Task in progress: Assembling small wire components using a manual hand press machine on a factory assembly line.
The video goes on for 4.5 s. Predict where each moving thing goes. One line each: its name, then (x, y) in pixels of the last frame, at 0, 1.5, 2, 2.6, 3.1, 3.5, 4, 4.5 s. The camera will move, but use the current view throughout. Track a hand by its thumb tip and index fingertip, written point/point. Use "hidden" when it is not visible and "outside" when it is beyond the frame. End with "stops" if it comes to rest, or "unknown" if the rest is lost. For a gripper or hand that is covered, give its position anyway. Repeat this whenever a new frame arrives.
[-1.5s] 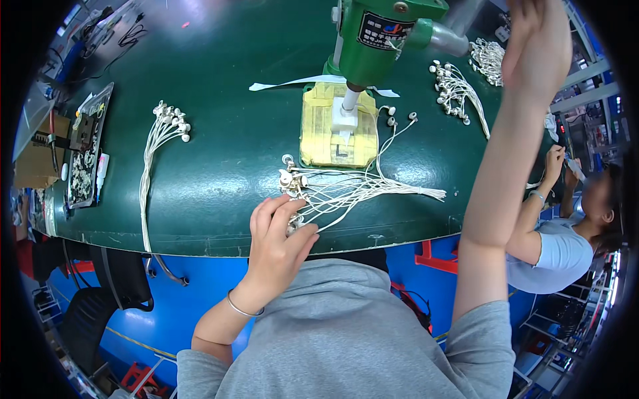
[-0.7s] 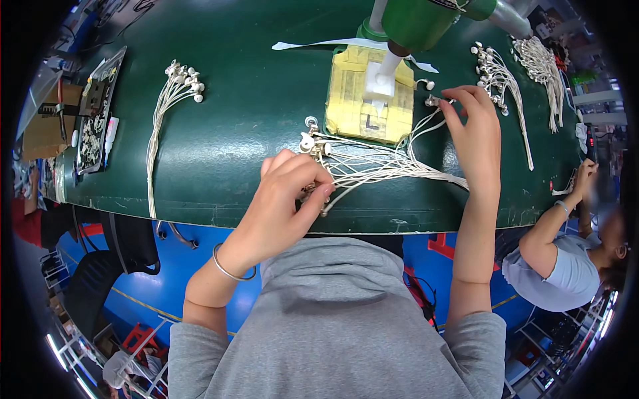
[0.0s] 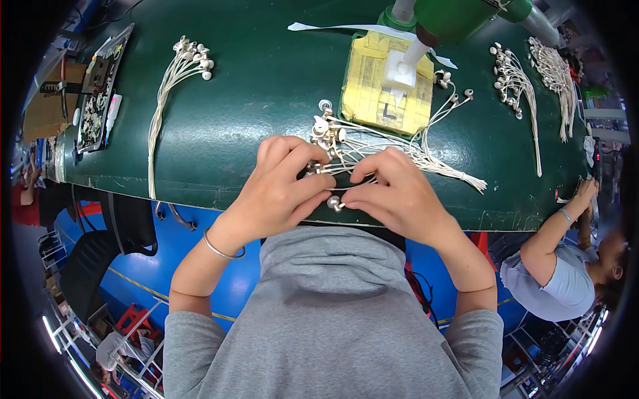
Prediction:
white wired earbud: (335, 202) (413, 75) (406, 66) (409, 67) (407, 70) (409, 69) (403, 65) (403, 65)
left hand: (321, 196)/(329, 184) (371, 120)/(381, 91) (385, 109)/(398, 67) (379, 104)/(402, 70) (364, 81)/(395, 68) (366, 85)/(395, 69) (378, 76)/(393, 64) (387, 72)/(391, 64)
right hand: (355, 208)/(354, 200) (428, 80)/(423, 72) (424, 74)/(418, 66) (424, 77)/(421, 69) (423, 80)/(422, 74) (421, 77)/(420, 69) (416, 75)/(416, 65) (416, 75)/(415, 65)

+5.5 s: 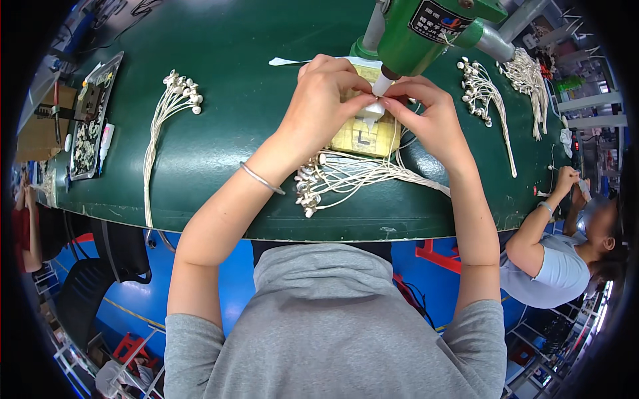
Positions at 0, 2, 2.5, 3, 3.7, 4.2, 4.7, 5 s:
white wired earbud: (378, 99) (378, 100) (378, 100) (403, 101) hidden hidden hidden hidden
white wired earbud: hidden hidden hidden hidden (346, 178) (380, 98) stops
left hand: (367, 100)/(363, 87) (316, 206)/(320, 182) (316, 209)/(317, 203) (315, 181)/(317, 178) (340, 175)/(348, 148) (347, 111)/(356, 95) (352, 119)/(366, 93) (342, 119)/(367, 97)

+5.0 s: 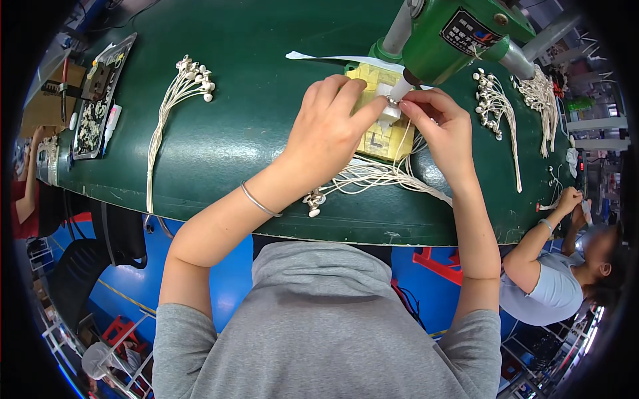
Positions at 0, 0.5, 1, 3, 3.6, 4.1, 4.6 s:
white wired earbud: (392, 102) (392, 101) (393, 101) (394, 98) (422, 104) hidden hidden
left hand: (356, 118)/(384, 99) (366, 106)/(385, 96) (381, 98)/(385, 90) (324, 205)/(329, 187) (317, 192)/(317, 170) (317, 181)/(316, 175) (323, 173)/(332, 154)
right hand: (405, 105)/(403, 96) (403, 105)/(404, 95) (404, 104)/(405, 95) (568, 104)/(567, 91) (427, 108)/(428, 103) (346, 194)/(355, 187) (352, 197)/(356, 192)

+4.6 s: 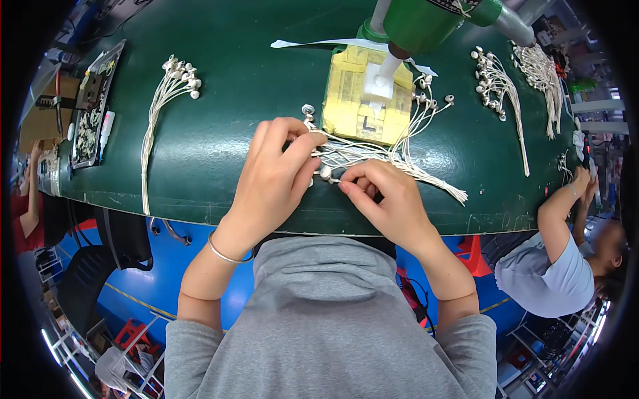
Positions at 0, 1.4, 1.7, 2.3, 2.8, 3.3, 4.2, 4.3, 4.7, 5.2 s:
metal press lever with black grip: (532, 10) (532, 10) (532, 10) (532, 10) (532, 10) (532, 10) (568, 47) (574, 55) (601, 98) hidden
white wired earbud: (326, 174) (384, 80) (384, 80) (380, 77) (380, 79) stops
left hand: (314, 162)/(322, 141) (359, 118)/(364, 76) (358, 122)/(374, 83) (352, 94)/(367, 72) (364, 82)/(367, 72) (373, 85)/(369, 70) (372, 83)/(367, 70) (373, 83)/(369, 70) (333, 89)/(336, 66) (302, 195)/(307, 177)
right hand: (348, 186)/(352, 180) (397, 84)/(396, 74) (399, 85)/(395, 75) (391, 86)/(393, 76) stops

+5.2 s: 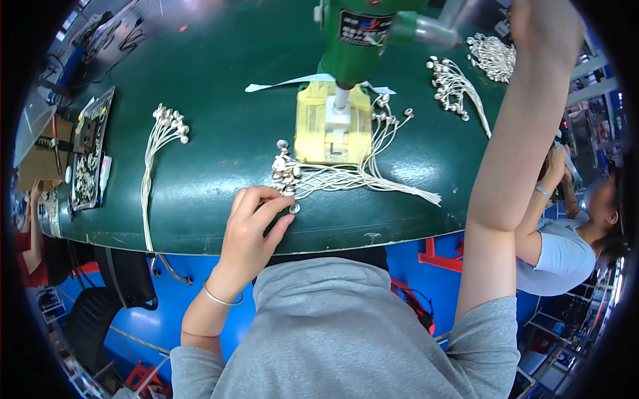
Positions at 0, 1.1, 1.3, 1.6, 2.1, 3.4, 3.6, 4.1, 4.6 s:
white wired earbud: hidden (298, 206) (298, 206) (304, 201) (327, 199) (348, 109) (346, 109) stops
left hand: (287, 219)/(290, 202) (295, 216)/(295, 189) (293, 216)/(294, 190) (295, 218)/(293, 187) (311, 192)/(317, 177) (330, 150)/(338, 111) (325, 143)/(336, 108) (319, 132)/(329, 105) (329, 117)/(334, 104)

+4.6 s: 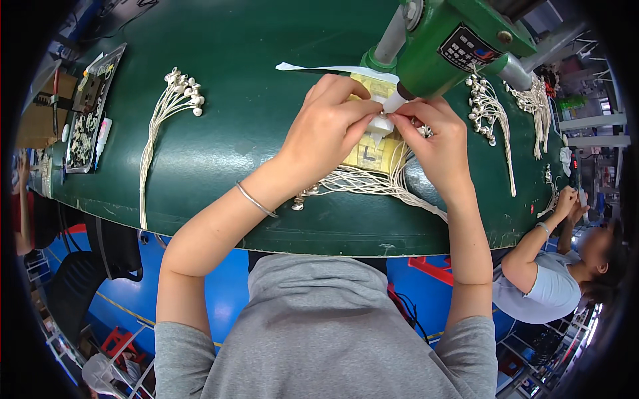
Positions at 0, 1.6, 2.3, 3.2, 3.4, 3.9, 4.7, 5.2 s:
metal press lever with black grip: (547, 45) (547, 45) (587, 144) (550, 51) stops
white wired earbud: (383, 114) (381, 111) (386, 114) (382, 111) (382, 111) (414, 122) hidden hidden
white wired earbud: hidden hidden hidden hidden hidden hidden (359, 176) (383, 115)
left hand: (367, 116)/(376, 104) (375, 113)/(371, 101) (380, 111)/(378, 99) (305, 181)/(310, 164) (304, 178)/(306, 153) (299, 176)/(302, 150) (347, 173)/(360, 161) (371, 127)/(375, 108)
right hand: (397, 117)/(398, 108) (470, 89)/(461, 70) unknown

